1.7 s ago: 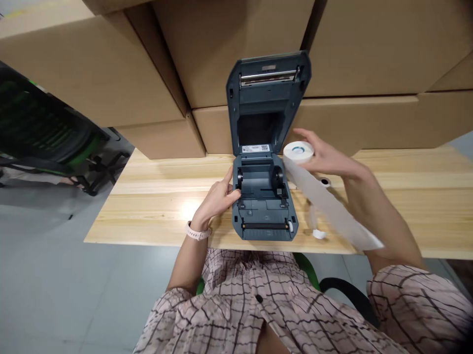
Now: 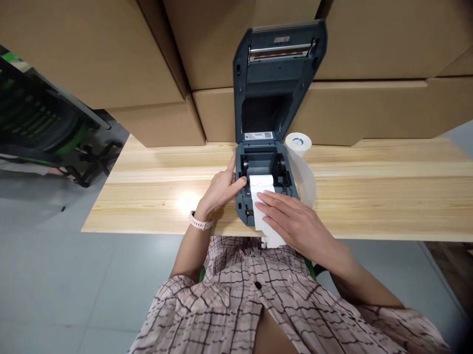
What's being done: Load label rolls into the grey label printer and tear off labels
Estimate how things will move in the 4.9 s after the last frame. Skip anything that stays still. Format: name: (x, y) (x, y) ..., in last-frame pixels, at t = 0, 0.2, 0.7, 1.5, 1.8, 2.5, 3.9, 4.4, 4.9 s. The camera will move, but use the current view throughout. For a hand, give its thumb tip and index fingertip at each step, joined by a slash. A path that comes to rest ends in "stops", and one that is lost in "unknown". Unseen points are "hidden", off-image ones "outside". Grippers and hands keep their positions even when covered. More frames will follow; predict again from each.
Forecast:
grey label printer: (265, 143) (266, 142) (266, 141) (266, 141) (269, 141) (268, 182) (273, 186) (272, 155) (266, 141)
left hand: (244, 178)/(240, 154) (248, 177)/(239, 153) (251, 177)/(240, 154) (252, 176)/(241, 152) (246, 187)/(238, 160) (250, 226)/(263, 206) (223, 205)/(224, 187) (250, 168)/(233, 145) (253, 173)/(238, 147)
right hand: (265, 216)/(256, 206) (265, 218)/(256, 206) (266, 217)/(255, 206) (306, 185)/(293, 164) (377, 4)/(302, 14) (285, 204)/(266, 186) (295, 221)/(289, 183) (297, 141)/(348, 54) (259, 177)/(257, 178)

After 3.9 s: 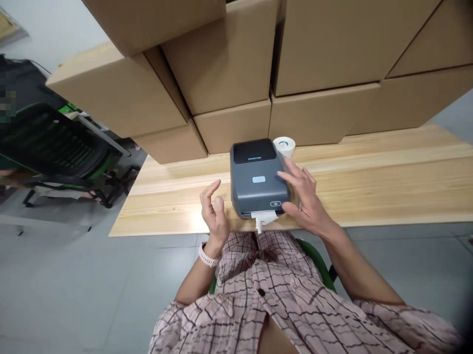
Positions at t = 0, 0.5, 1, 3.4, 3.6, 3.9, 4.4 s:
grey label printer: (258, 177) (256, 154) (255, 145) hidden hidden (254, 145) (255, 143)
large white label roll: (284, 148) (284, 148) (284, 148) (254, 172) (252, 172) (255, 168) (255, 168)
small white paper roll: (255, 178) (255, 178) (253, 177) (313, 167) stops
left hand: (220, 197)/(220, 182) (243, 167)/(229, 152) (246, 172)/(234, 153) unknown
right hand: (278, 203)/(271, 173) (266, 138)/(285, 78) (250, 174)/(249, 176) (243, 184)/(248, 172) (244, 184)/(243, 169) (254, 221)/(247, 197) (245, 226)/(243, 197)

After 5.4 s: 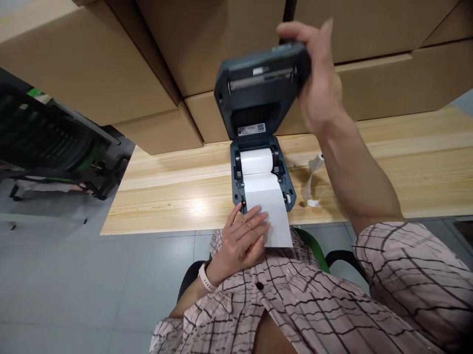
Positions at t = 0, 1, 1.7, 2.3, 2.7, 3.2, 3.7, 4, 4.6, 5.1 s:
grey label printer: (259, 133) (261, 170) (261, 169) (261, 171) (262, 165) (257, 134) (259, 128) (258, 131) stops
large white label roll: (256, 162) (256, 162) (256, 162) (256, 162) (256, 162) (256, 162) (254, 161) (255, 166) (303, 136) (293, 140)
left hand: (261, 237)/(275, 227) (247, 188)/(229, 165) (273, 239)/(265, 249) (241, 210)/(228, 185) (231, 203)/(228, 174) (240, 164)/(231, 146) (237, 172)/(231, 148) (239, 172)/(229, 145) (238, 172)/(232, 146) (239, 173)/(234, 146)
right hand: (325, 29)/(272, 31) (299, 202)/(269, 182) (292, 204)/(263, 179) (284, 208)/(285, 173) unknown

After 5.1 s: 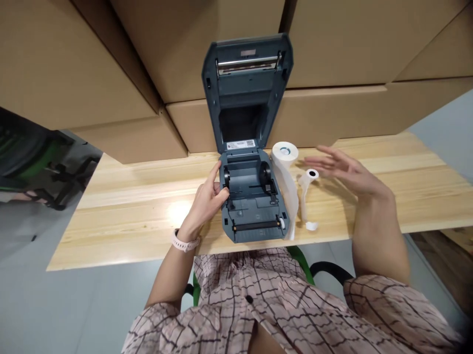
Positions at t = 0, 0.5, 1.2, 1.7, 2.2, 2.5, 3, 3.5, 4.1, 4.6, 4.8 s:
grey label printer: (247, 149) (248, 148) (247, 149) (247, 149) (247, 148) (247, 148) (248, 148) (253, 168) (254, 195) stops
small white paper roll: (310, 177) (269, 207) (249, 194) stops
left hand: (228, 191)/(222, 161) (229, 190)/(223, 161) (228, 190)/(223, 161) (228, 189)/(223, 162) (234, 186)/(224, 162) (237, 186)/(224, 162) (233, 188)/(221, 166) (198, 213)/(186, 183) (233, 232)/(237, 200) (244, 251)/(253, 259) (270, 244)/(274, 254)
right hand: (316, 171)/(311, 148) (274, 216)/(253, 195) (248, 216)/(233, 186) (254, 223)/(241, 211) (251, 253)/(245, 222) (253, 252)/(245, 221) (289, 211)/(276, 176) (329, 121)/(291, 82) (280, 222)/(263, 208) stops

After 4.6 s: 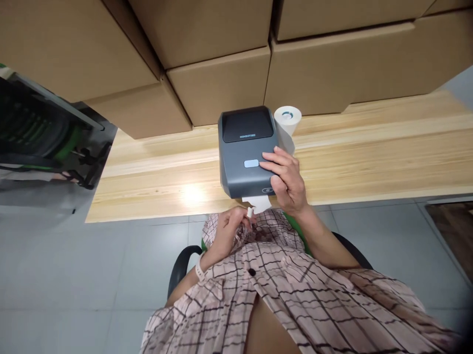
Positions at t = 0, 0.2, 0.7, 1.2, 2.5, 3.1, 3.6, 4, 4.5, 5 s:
grey label printer: (249, 152) (250, 153) (248, 152) (243, 124) (247, 116) stops
large white label roll: (287, 122) (287, 122) (287, 122) (287, 122) (287, 122) (287, 122) (263, 137) (246, 148) stops
small white paper roll: (248, 157) (248, 157) (248, 157) (248, 157) hidden (317, 149) stops
left hand: (239, 204)/(249, 215) (262, 197)/(268, 210) (234, 199)/(239, 218) (222, 150)/(214, 137) (225, 155)/(227, 135) (227, 155)/(223, 133) stops
right hand: (273, 176)/(255, 165) (273, 176)/(255, 166) (257, 179)/(249, 167) (266, 107)/outside unknown

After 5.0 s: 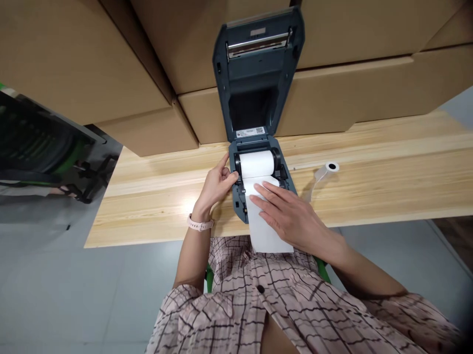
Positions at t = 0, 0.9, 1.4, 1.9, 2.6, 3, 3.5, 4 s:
grey label printer: (256, 136) (257, 135) (255, 134) (264, 174) (265, 175) (265, 180) (262, 176) (264, 175)
left hand: (237, 173)/(230, 152) (246, 185)/(235, 158) (269, 238)/(281, 221) (239, 201)/(216, 175) (246, 214)/(231, 195) (272, 242)/(264, 246) (229, 221)/(232, 220) (238, 224)/(229, 194)
right hand: (261, 210)/(251, 197) (267, 213)/(254, 204) (312, 6)/(276, 13) (294, 198)/(273, 182) (294, 204)/(276, 182) (291, 200)/(280, 180) (264, 211)/(261, 193) (306, 217)/(300, 179)

